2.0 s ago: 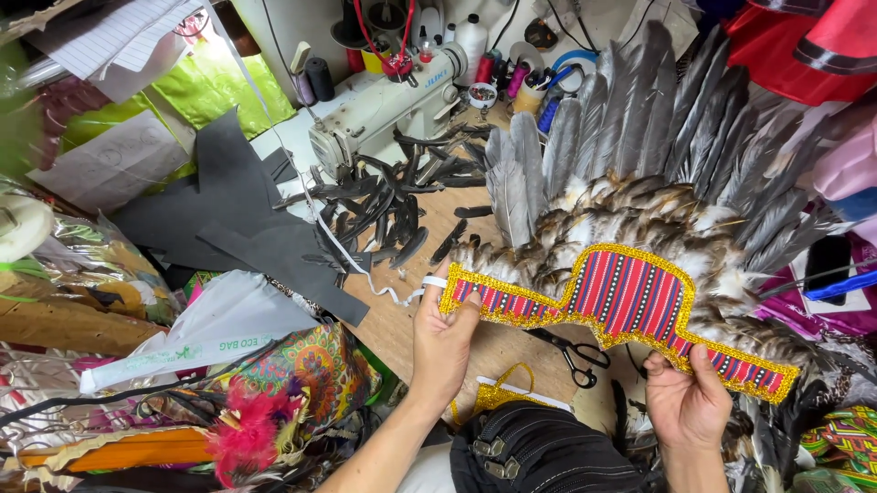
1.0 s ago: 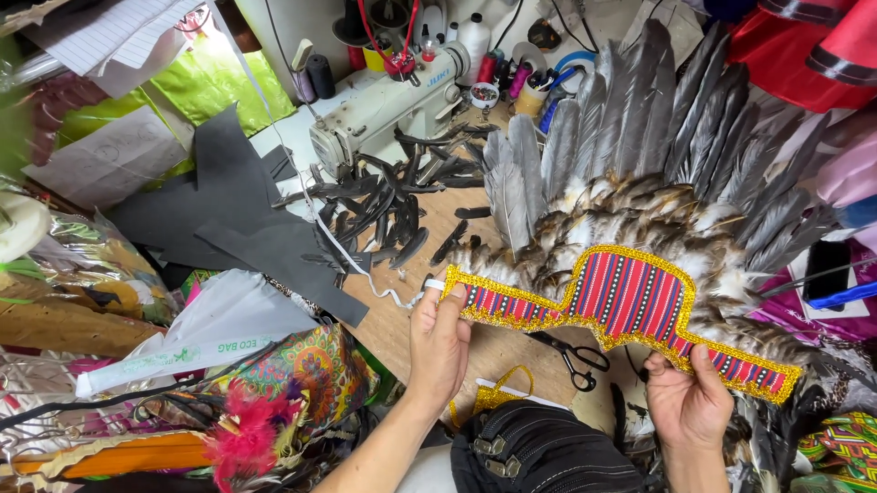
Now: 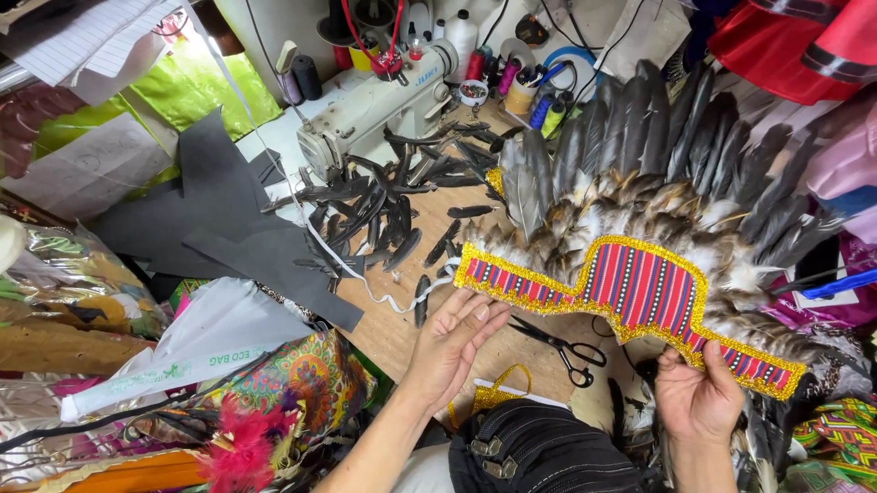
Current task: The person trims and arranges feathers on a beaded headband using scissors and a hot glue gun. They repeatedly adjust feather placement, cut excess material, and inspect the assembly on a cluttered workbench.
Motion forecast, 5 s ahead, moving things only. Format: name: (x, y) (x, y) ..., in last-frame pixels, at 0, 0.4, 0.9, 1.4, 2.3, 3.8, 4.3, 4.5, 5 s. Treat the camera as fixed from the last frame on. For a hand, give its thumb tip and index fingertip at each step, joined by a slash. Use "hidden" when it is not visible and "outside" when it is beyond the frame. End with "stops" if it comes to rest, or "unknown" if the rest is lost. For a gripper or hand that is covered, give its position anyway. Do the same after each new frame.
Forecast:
feathered headdress with red and gold band: (644, 240) (649, 237) (638, 222) (642, 245) (477, 166) (531, 227) (515, 208) (502, 201) (534, 232)
white elastic strip: (370, 290) (370, 290) (403, 296) (407, 291) (436, 341) (480, 343) (489, 348) (487, 346) (503, 358)
left hand: (485, 311)/(490, 284) (475, 306)/(483, 295) (502, 338)/(503, 335) (528, 298)/(527, 296) (458, 211)/(454, 213) (458, 245)/(509, 230) (437, 227)/(490, 195) (426, 214)/(474, 173) (464, 246)/(514, 241)
right hand: (710, 340)/(705, 338) (708, 341)/(708, 331) (686, 322)/(680, 317) (654, 294)/(631, 300) (547, 300)/(545, 313) (577, 302)/(549, 298) (580, 291)/(531, 313) (536, 317)/(519, 327) (584, 304)/(541, 309)

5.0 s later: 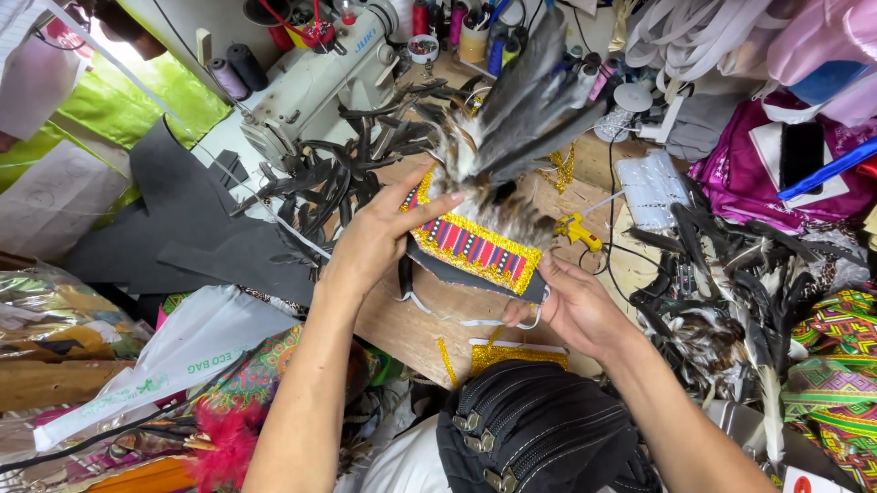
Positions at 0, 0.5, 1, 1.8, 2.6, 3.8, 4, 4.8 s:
feathered headdress with red and gold band: (482, 189) (498, 201) (547, 160) (426, 145) (482, 85) (538, 55) (533, 52) (531, 48)
black scissors: hidden hidden hidden (546, 291) (566, 259) (572, 250) (573, 249) (580, 245)
white elastic strip: (473, 323) (470, 307) (416, 273) (457, 259) (415, 265) (438, 281) stops
left hand: (415, 216)/(461, 202) (423, 231)/(476, 217) (490, 250)/(478, 222) (420, 198)/(421, 203) (415, 140)/(433, 129) (467, 108)/(489, 96) (463, 105)/(484, 95) (461, 101)/(480, 88)
right hand: (544, 253)/(504, 266) (521, 271)/(498, 278) (519, 229)/(518, 256) (569, 313)/(566, 296) (613, 293)/(590, 266) (635, 281)/(609, 249) (638, 280)/(611, 249) (641, 274)/(617, 247)

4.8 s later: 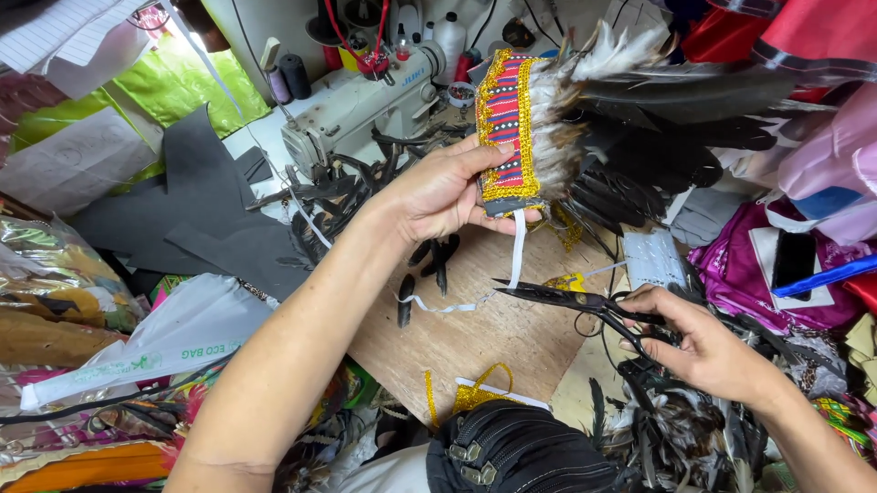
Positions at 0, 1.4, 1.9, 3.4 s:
feathered headdress with red and gold band: (582, 120) (579, 118) (541, 120) (551, 199)
black scissors: (589, 303) (589, 303) (547, 330) (546, 350)
white elastic strip: (455, 308) (450, 303) (400, 316) (400, 316)
left hand: (512, 152)/(527, 144) (511, 147)/(526, 141) (491, 159)/(502, 151) (521, 255)/(522, 254)
right hand: (641, 342)/(621, 312) (639, 343)/(621, 312) (573, 362)/(571, 352) (548, 304)/(532, 318)

